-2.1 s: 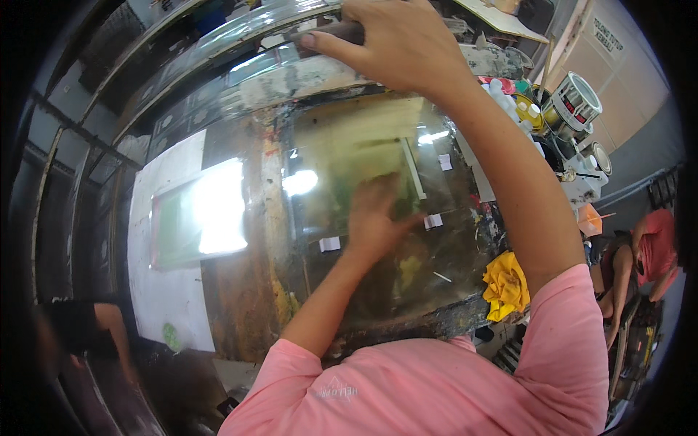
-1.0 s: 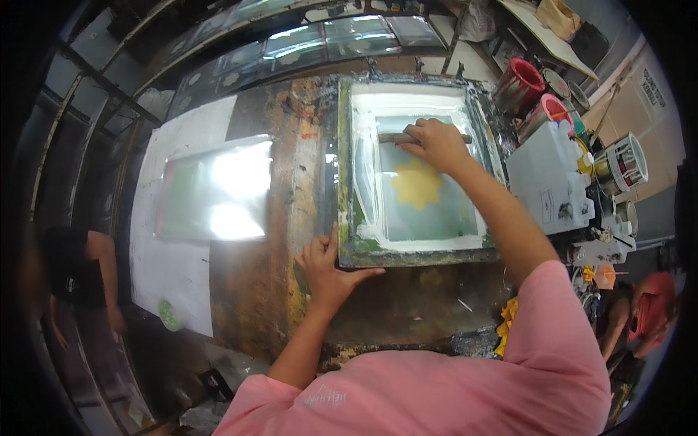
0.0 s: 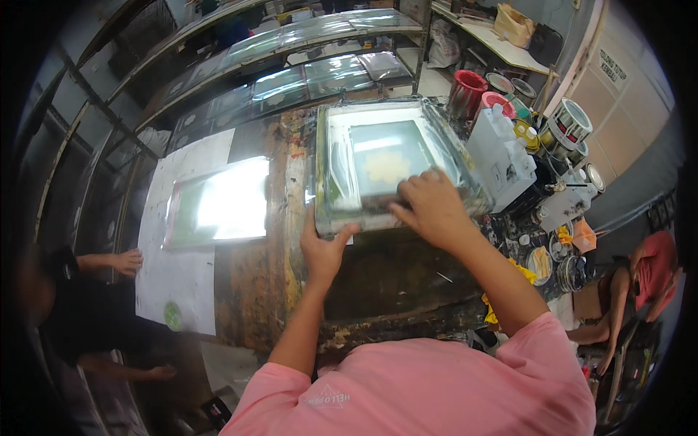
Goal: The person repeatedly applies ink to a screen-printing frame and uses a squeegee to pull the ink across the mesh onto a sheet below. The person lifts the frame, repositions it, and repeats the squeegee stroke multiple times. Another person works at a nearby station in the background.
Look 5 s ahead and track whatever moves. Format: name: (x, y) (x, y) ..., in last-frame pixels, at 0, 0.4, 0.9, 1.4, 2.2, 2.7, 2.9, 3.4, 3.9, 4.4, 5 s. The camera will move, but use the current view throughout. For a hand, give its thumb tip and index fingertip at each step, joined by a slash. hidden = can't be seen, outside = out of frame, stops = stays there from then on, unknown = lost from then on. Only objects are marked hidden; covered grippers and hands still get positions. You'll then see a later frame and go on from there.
screen-printing frame: (390, 161) (386, 116) (371, 93) (365, 106) (368, 94) (390, 92) (396, 91) (384, 86) (368, 83) (390, 157) (388, 173)
wooden squeegee: (404, 202) (391, 87) (387, 62) (387, 74) (386, 63) (388, 59) (381, 59) (371, 50) (383, 56) (404, 180) (402, 199)
clear plastic sheet: hidden (385, 170) (337, 145) (191, 228) (151, 355) (151, 355) (151, 355) hidden hidden hidden hidden
clear plastic sheet: hidden hidden hidden hidden (235, 199) (375, 186) (380, 187) (380, 191) (381, 190) hidden hidden
left hand: (357, 223)/(316, 198) (364, 244)/(316, 211) (289, 198)/(275, 181) (177, 237)/(163, 229) (273, 207)/(268, 199) (426, 244)/(398, 199) (440, 252)/(411, 209) (439, 256)/(415, 215) (445, 253)/(426, 216) (360, 208)/(330, 182) (366, 262)/(329, 228)
right hand: (391, 202)/(405, 188) (372, 88)/(397, 83) (370, 61)/(395, 55) (377, 77)/(409, 74) (363, 67)/(395, 61) (356, 60)/(395, 65) (357, 56)/(386, 62) (353, 45)/(391, 52) (365, 59)/(388, 43) (394, 184)/(403, 161) (392, 212)/(394, 197)

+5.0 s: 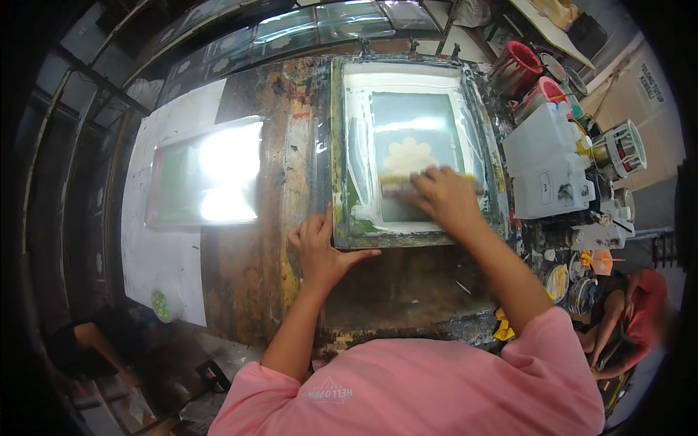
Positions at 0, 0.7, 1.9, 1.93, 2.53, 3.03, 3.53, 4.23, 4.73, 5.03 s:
screen-printing frame: (414, 150) (414, 146) (436, 52) (433, 52) (401, 68) (409, 67) (445, 69) (452, 56) (450, 50) (431, 46)
wooden squeegee: (428, 184) (416, 96) (452, 7) (449, 6) (454, 30) (460, 30) (457, 25) outside outside (437, 62)
clear plastic sheet: hidden hidden (410, 158) (409, 155) (184, 210) (134, 267) (134, 267) (134, 267) hidden hidden
clear plastic sheet: hidden hidden hidden hidden hidden (208, 178) (361, 160) (404, 171) (402, 174) (396, 177)
left hand: (376, 255)/(335, 210) (377, 251)/(326, 201) (377, 207)/(339, 171) (365, 200)/(330, 166) (152, 240)/(135, 233) (243, 198)/(241, 190) (396, 210)/(368, 174) (480, 254)/(460, 189) (466, 254)/(444, 201) (468, 253)/(449, 200)
right hand: (414, 198)/(418, 181) (395, 100)/(405, 94) (418, 5)/(449, 3) (419, 4)/(452, 3) (437, 31)/(471, 30) (439, 25)/(484, 36) (415, 22)/(458, 20) outside/(463, 26) outside/(467, 18) outside/(474, 33)

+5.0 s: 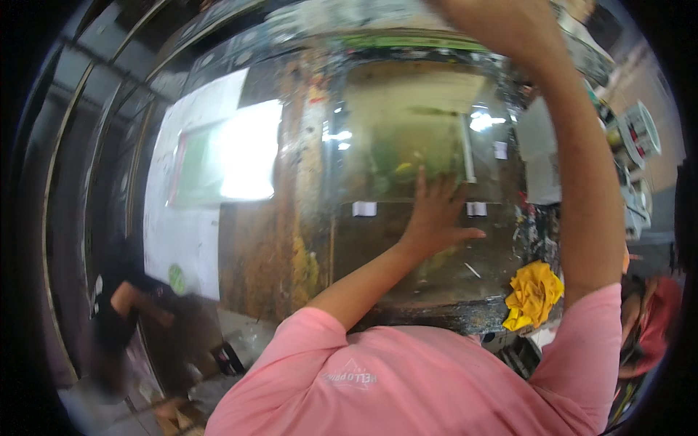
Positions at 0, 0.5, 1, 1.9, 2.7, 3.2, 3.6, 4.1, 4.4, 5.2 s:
screen-printing frame: (420, 24) (420, 111) (426, 133) (424, 117) (432, 57) (426, 43) (393, 50) (399, 35) (422, 19) (437, 26)
wooden squeegee: (427, 38) (444, 127) (438, 185) (432, 137) (446, 28) (439, 12) (430, 18) outside outside outside
clear plastic sheet: (409, 158) hidden hidden hidden (415, 163) (282, 166) (167, 229) (120, 268) stops
clear plastic sheet: hidden hidden hidden hidden hidden hidden hidden (224, 162) (225, 159) (419, 154)
left hand: (480, 236)/(462, 182) (375, 175)/(339, 136) (383, 233)/(350, 191) (392, 221)/(345, 181) (397, 210)/(347, 172) (255, 174)/(246, 159) (179, 208)/(162, 205) (260, 182)/(253, 168) (274, 156)/(277, 144) (493, 231)/(470, 169)
right hand: outside/(463, 10) (428, 139)/(448, 101) (425, 198)/(430, 179) (419, 143)/(434, 136) (418, 28)/(451, 28) (413, 10)/(454, 12) (415, 11)/(458, 13) (411, 2)/(459, 3) outside outside

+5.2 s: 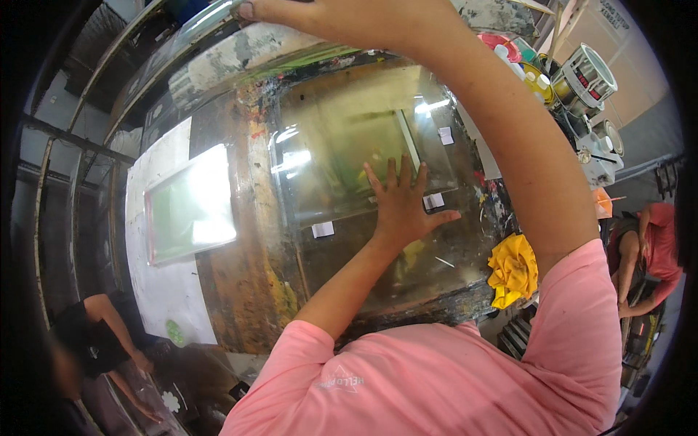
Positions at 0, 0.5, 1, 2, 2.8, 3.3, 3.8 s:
screen-printing frame: (333, 38) (325, 38) (334, 129) (365, 137) (357, 138) (316, 69) (303, 45)
wooden squeegee: (273, 7) (315, 57) (354, 112) (357, 91) (375, 177) hidden hidden
clear plastic sheet: (362, 163) (360, 166) (348, 195) hidden hidden (344, 167) (328, 153)
left hand: (457, 217)/(420, 163) (457, 217)/(424, 161) (297, 178)/(265, 148) (348, 247)/(301, 215) (319, 210)/(283, 184) (352, 236)/(302, 203) (297, 175)/(270, 157)
right hand: (264, 8)/outside (255, 3)/outside (319, 120)/(339, 49) (343, 99)/(355, 89) (367, 180)/(384, 159) (306, 27)/(359, 24) (292, 4)/(351, 2)

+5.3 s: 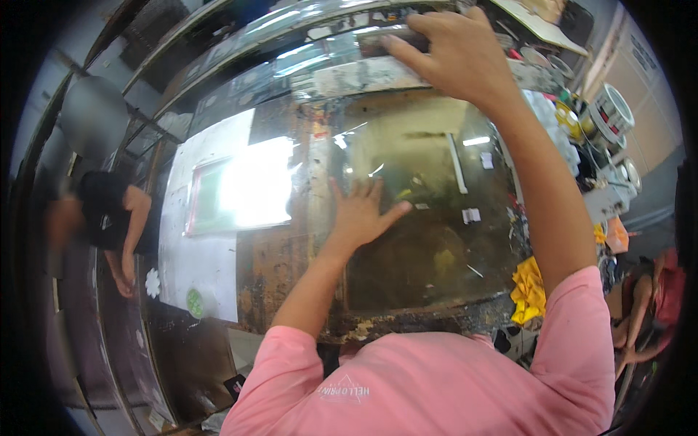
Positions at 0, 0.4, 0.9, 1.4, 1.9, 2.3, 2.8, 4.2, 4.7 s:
screen-printing frame: (409, 74) (416, 71) (412, 62) (405, 74) (413, 109) (417, 148) (414, 149) (420, 151) (418, 152)
wooden squeegee: (406, 44) (401, 38) (361, 28) (395, 54) (422, 80) (429, 173) (411, 101) (414, 103) (434, 206)
clear plastic sheet: (371, 169) (410, 171) (414, 174) (407, 177) (411, 179) hidden hidden hidden hidden
left hand: (400, 206)/(374, 176) (482, 231)/(454, 174) (487, 237)/(462, 179) (475, 256)/(453, 209) (380, 164)/(351, 150) (395, 240)/(348, 204) (395, 248)/(348, 207) (392, 249)/(349, 208) (390, 237)/(348, 204)
right hand: (390, 46)/(418, 33) (387, 36)/(419, 37) (385, 21)/(422, 28) (383, 24)/(426, 35) (402, 86)/(420, 48) (427, 178)/(421, 165) (400, 110)/(403, 99) (405, 112)/(414, 106) (426, 213)/(439, 200)

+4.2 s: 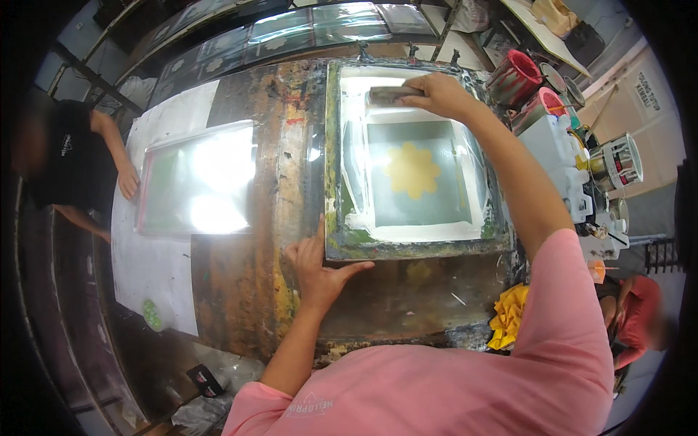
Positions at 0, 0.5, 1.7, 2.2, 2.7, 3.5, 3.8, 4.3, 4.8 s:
screen-printing frame: (414, 158) (414, 162) (418, 68) (392, 75) (427, 52) (449, 81) (444, 74) (425, 89) (441, 76)
wooden squeegee: (412, 97) (424, 226) (465, 29) (483, 46) (472, 13) (406, 28) hidden hidden hidden
clear plastic sheet: hidden hidden (262, 198) (92, 311) (92, 311) (92, 311) (92, 311) hidden hidden
clear plastic sheet: hidden hidden hidden (200, 184) (197, 184) (393, 187) (396, 186) (391, 182) (398, 179)
left hand: (370, 266)/(323, 217) (368, 253)/(322, 211) (210, 207)/(188, 189) (224, 215)/(214, 196) (221, 194)/(221, 179) (464, 261)/(451, 197) (467, 262)/(453, 199) (464, 276)/(445, 214) (462, 279)/(448, 218)
right hand: (401, 106)/(411, 100) (414, 233)/(430, 218) (451, 26)/(485, 29) (461, 34)/(492, 41) (452, 36)/outside (434, 27)/(473, 48) (433, 2)/(478, 27) outside/(490, 36) (434, 17)/(474, 27)

